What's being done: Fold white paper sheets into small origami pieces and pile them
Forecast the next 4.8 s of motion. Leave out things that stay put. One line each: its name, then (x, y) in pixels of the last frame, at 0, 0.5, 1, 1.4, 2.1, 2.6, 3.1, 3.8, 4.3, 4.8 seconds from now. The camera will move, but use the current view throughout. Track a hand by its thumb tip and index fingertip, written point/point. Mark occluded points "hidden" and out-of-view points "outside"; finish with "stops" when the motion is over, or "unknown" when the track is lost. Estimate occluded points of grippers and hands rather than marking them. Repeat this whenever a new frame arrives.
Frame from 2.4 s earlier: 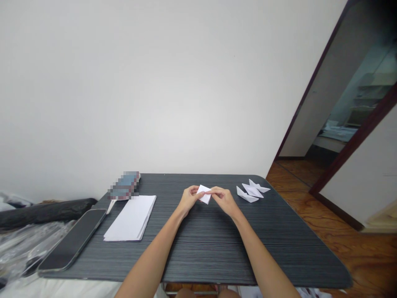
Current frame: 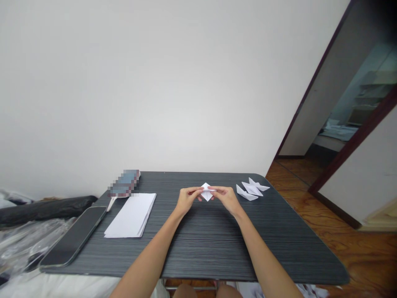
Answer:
left hand: (202, 190)/(205, 189) (201, 190)/(204, 189) (205, 192)/(205, 192) (204, 191)/(205, 186) (202, 194)/(208, 191) (206, 198)/(202, 207) (204, 194)/(208, 192) (201, 195)/(205, 192) (203, 194)/(205, 191) (203, 194)/(203, 202)
right hand: (211, 192)/(208, 187) (213, 191)/(213, 189) (210, 192)/(212, 194) (210, 193)/(214, 193) (213, 195)/(211, 193) (210, 194)/(209, 199) (210, 195)/(205, 191) (213, 195)/(209, 194) (210, 194)/(206, 192) (210, 193)/(209, 197)

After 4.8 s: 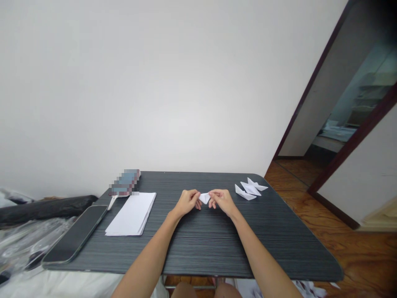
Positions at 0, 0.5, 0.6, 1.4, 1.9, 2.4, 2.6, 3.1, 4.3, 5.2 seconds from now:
folded white paper boat: (205, 198) (204, 201) (204, 201) (203, 202) (205, 197) (203, 194) (203, 192) (203, 193) (204, 193) (205, 189)
left hand: (202, 193)/(202, 201) (203, 195)/(202, 207) (203, 195)/(202, 206) (204, 199)/(207, 199) (205, 199)/(207, 193) (201, 193)/(204, 187) (199, 191)/(202, 187) (205, 197)/(201, 190) (207, 196)/(206, 189) (202, 192)/(204, 190)
right hand: (208, 193)/(207, 196) (206, 194)/(203, 197) (206, 194)/(204, 197) (205, 197)/(204, 194) (205, 196)/(201, 190) (207, 192)/(203, 186) (208, 192)/(203, 187) (207, 193)/(205, 188) (210, 191)/(209, 193) (208, 193)/(208, 193)

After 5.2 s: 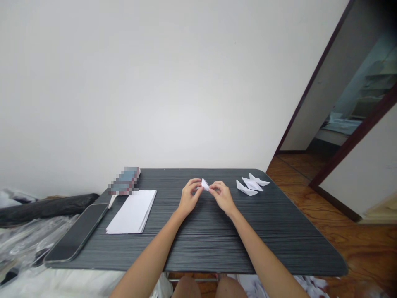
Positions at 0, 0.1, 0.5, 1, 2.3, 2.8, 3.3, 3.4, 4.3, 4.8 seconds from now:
folded white paper boat: (205, 185) (205, 185) (205, 185) (205, 185) (205, 189) (206, 191) (204, 191) (205, 193) stops
left hand: (202, 189)/(205, 187) (203, 188)/(206, 187) (202, 186)/(203, 187) (203, 187)/(205, 187) (204, 189)/(203, 186) (209, 195)/(209, 195) (209, 195)/(207, 197) (207, 193)/(209, 198) (207, 194)/(208, 194) (203, 191)/(206, 190)

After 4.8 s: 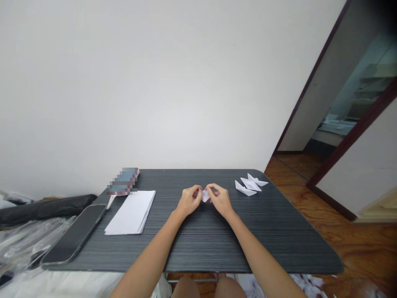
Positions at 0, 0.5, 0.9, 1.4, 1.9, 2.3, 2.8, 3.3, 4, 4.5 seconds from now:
folded white paper boat: (205, 195) (204, 192) (205, 191) (204, 190) (205, 190) (204, 193) (202, 195) (203, 195) (209, 187) (205, 193)
left hand: (202, 191)/(205, 191) (205, 198)/(207, 188) (203, 195)/(206, 191) (203, 196)/(205, 191) (201, 189)/(201, 181) (203, 194)/(203, 194) (205, 200)/(205, 188) (201, 195)/(204, 186) (191, 184)/(194, 182) (198, 191)/(200, 193)
right hand: (208, 189)/(206, 190) (210, 190)/(207, 188) (207, 197)/(205, 193) (210, 192)/(210, 193) (209, 190)/(212, 186) (204, 194)/(205, 189) (205, 195)/(205, 194) (208, 190)/(207, 195) (219, 186)/(213, 186) (212, 194)/(207, 190)

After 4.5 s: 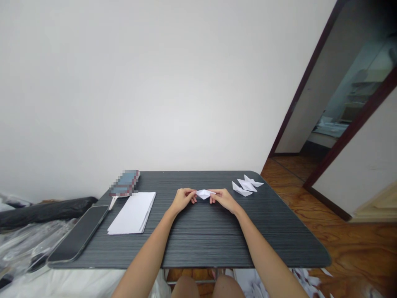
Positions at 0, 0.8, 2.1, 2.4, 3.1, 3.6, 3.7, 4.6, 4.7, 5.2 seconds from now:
folded white paper boat: (203, 194) (223, 192) (246, 198) stops
white paper sheet: (133, 213) (133, 213) (128, 217) (129, 215) (131, 211) (195, 199) (196, 199) (201, 192) (202, 191) (205, 198)
left hand: (196, 192)/(199, 194) (189, 188)/(190, 194) (158, 195)/(155, 191) unknown
right hand: (210, 194)/(205, 191) (222, 193)/(217, 189) (228, 188)/(222, 190) (227, 188)/(222, 190) (224, 189)/(218, 191) (205, 193)/(200, 188) (206, 193)/(200, 193) (210, 190)/(207, 193) (211, 190)/(208, 192) (214, 191)/(210, 190)

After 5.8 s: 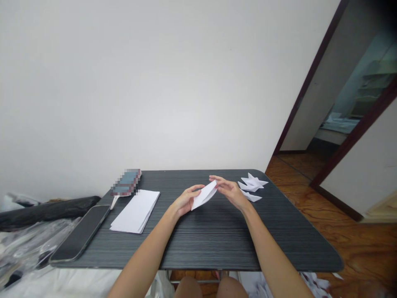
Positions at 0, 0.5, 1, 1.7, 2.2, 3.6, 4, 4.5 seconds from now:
white paper sheet: (205, 195) (212, 204) (211, 205) (211, 205) (209, 201) (201, 194) (207, 191) (209, 195)
left hand: (201, 192)/(205, 186) (206, 191)/(209, 191) (205, 190)/(207, 191) (205, 190)/(207, 192) (200, 188)/(203, 188) (192, 182)/(194, 182) (200, 189)/(202, 188) (199, 190)/(202, 188)
right hand: (219, 189)/(215, 186) (215, 189)/(214, 189) (214, 190)/(214, 190) (213, 189)/(213, 186) (215, 187)/(213, 189) (214, 195)/(209, 193) (215, 189)/(214, 191) (219, 188)/(217, 188)

